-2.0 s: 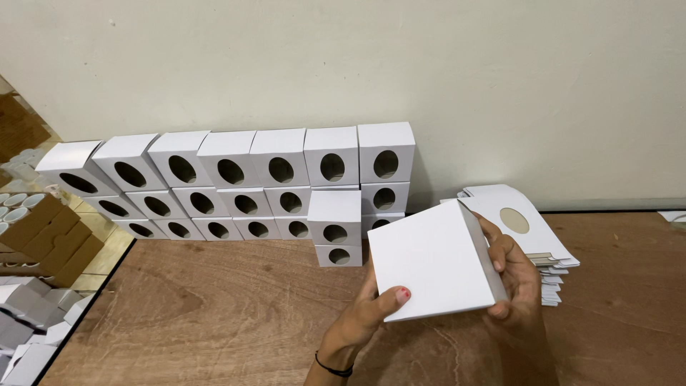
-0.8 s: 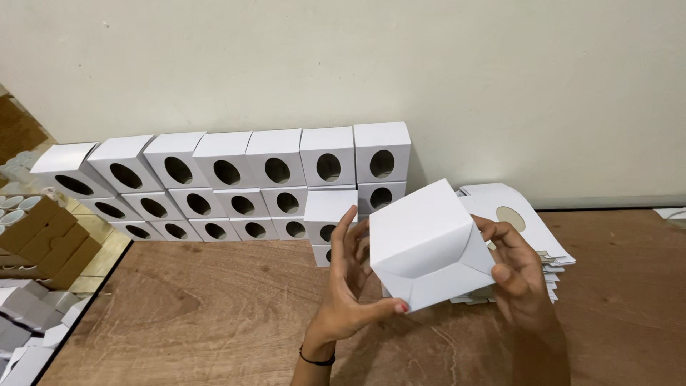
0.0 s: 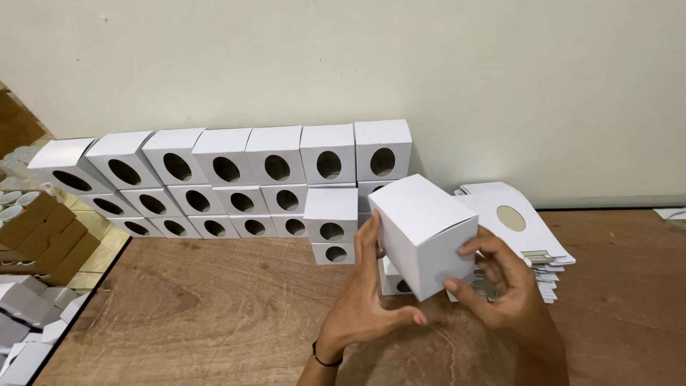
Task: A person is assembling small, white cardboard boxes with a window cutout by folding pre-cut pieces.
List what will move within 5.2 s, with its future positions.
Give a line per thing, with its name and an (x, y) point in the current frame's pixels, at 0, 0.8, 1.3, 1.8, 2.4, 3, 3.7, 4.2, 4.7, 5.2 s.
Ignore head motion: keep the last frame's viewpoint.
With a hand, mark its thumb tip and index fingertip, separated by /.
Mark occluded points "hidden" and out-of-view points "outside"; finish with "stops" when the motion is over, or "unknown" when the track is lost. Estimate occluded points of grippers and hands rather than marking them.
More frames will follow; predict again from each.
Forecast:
white cardboard box with oval window: (423, 234) (415, 232) (351, 195) (329, 183) (325, 183) (324, 184) (336, 190) stops
white cardboard box with oval window: (397, 279) (397, 279) (397, 279) (397, 279) (397, 279) (397, 279) (397, 279) (401, 266) (420, 262) (412, 259)
left hand: (430, 331)/(375, 217) (361, 243)/(354, 229) (328, 239)/(320, 207) (319, 227)/(303, 202) (320, 220)/(299, 204) (322, 221)/(299, 206) (303, 224)/(282, 209) (378, 254)/(378, 249) (403, 282)/(399, 266) (402, 289)/(374, 258)
right hand: (450, 293)/(464, 265) (448, 256)/(445, 222) (381, 262)/(389, 220) (356, 256)/(363, 208) (354, 258)/(359, 207) (350, 263)/(359, 208) (385, 277)/(386, 226) (403, 282)/(411, 248) (437, 271)/(433, 259) (433, 277)/(441, 259)

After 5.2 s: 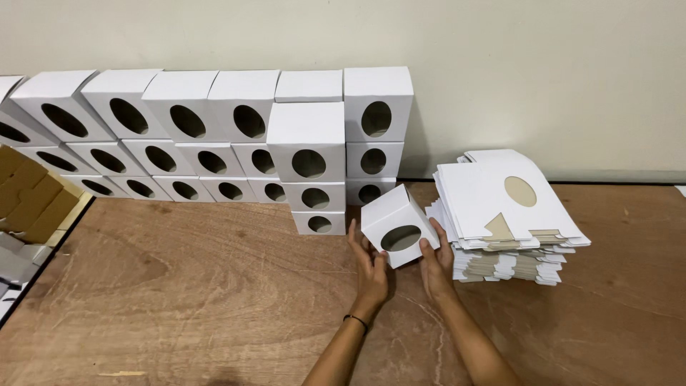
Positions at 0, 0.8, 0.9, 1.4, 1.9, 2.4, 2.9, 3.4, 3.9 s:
white cardboard box with oval window: (399, 226) (384, 210) (377, 208) (371, 204) stops
foldable white cardboard box blank: (509, 198) (509, 198) (509, 198) (509, 198) (509, 198) (509, 198) (522, 208) (469, 230) (447, 223)
left hand: (386, 259)/(356, 223) (383, 255)/(356, 228) (386, 256)/(355, 228) (387, 258)/(364, 228) (388, 253)/(395, 241) (412, 261)/(422, 259) (420, 266)/(430, 262) (426, 252)/(430, 245) (406, 261)/(403, 233)
right hand: (423, 245)/(434, 225) (405, 250)/(414, 226) (399, 253)/(410, 223) (397, 254)/(399, 224) (395, 249)/(401, 226) (450, 228)/(450, 213) (478, 241)/(514, 216) (448, 267)/(475, 238) (407, 279)/(457, 235)

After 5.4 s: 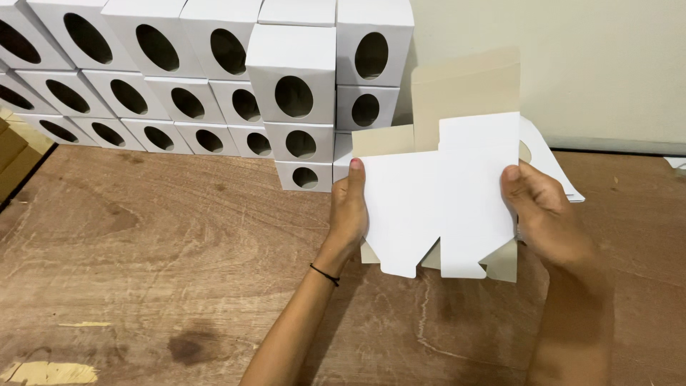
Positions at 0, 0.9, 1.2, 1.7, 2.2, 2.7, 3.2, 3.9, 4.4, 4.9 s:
foldable white cardboard box blank: (439, 182) (442, 179) (429, 181) (435, 173) (462, 154) (437, 149) (445, 148) (432, 150) (433, 186) (459, 188)
left hand: (355, 168)/(357, 207) (397, 187)/(403, 177) (400, 197)/(418, 197) (404, 190)/(416, 186) (409, 201)/(411, 158) (412, 187)/(397, 178) (419, 204)/(371, 153) (400, 186)/(372, 155) (397, 190)/(389, 145) (435, 249)/(423, 158)
right hand: (505, 173)/(487, 200) (460, 252)/(469, 148) (443, 260)/(435, 191) (447, 220)/(445, 165) (501, 182)/(515, 141) (468, 164)/(484, 153) (456, 193)/(449, 192) (475, 179)/(466, 165) (476, 216)/(468, 147) (485, 188)/(488, 138)

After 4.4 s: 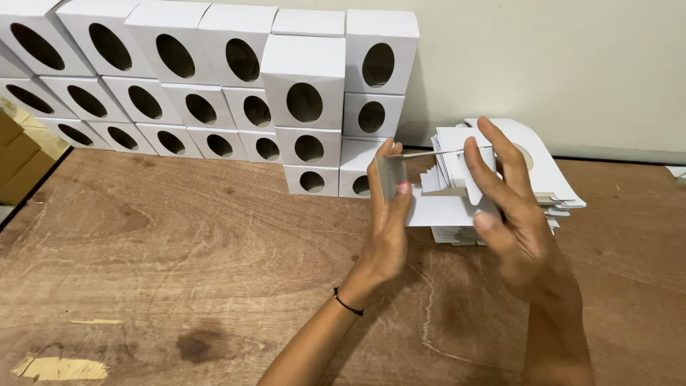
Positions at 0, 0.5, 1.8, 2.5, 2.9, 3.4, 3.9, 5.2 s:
foldable white cardboard box blank: (437, 188) (464, 190) (435, 179) (438, 172) (447, 184) (455, 186) (466, 186) (457, 192)
left hand: (403, 189)/(396, 148) (440, 244)/(428, 160) (408, 195)/(372, 150) (414, 193)/(385, 148) (399, 183)/(397, 162) (407, 188)/(409, 167) (423, 196)/(415, 169) (427, 196)/(409, 135)
right hand: (478, 214)/(471, 149) (488, 190)/(491, 143) (480, 183)/(479, 160) (463, 191)/(475, 167) (472, 196)/(494, 148) (480, 198)/(475, 179) (500, 209)/(490, 166) (502, 241)/(505, 152)

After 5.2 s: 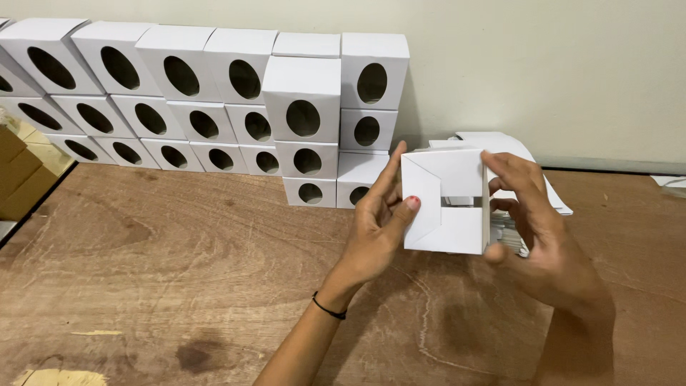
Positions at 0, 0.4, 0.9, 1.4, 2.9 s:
foldable white cardboard box blank: (445, 202) (445, 212) (446, 213) (444, 210) (430, 200)
left hand: (418, 205)/(400, 150) (429, 211)/(420, 162) (426, 210)/(418, 168) (423, 208)/(412, 159) (435, 215)/(406, 169)
right hand: (487, 246)/(488, 164) (469, 235)/(481, 224) (455, 232)/(459, 216) (461, 233)/(467, 171) (445, 209)/(484, 146)

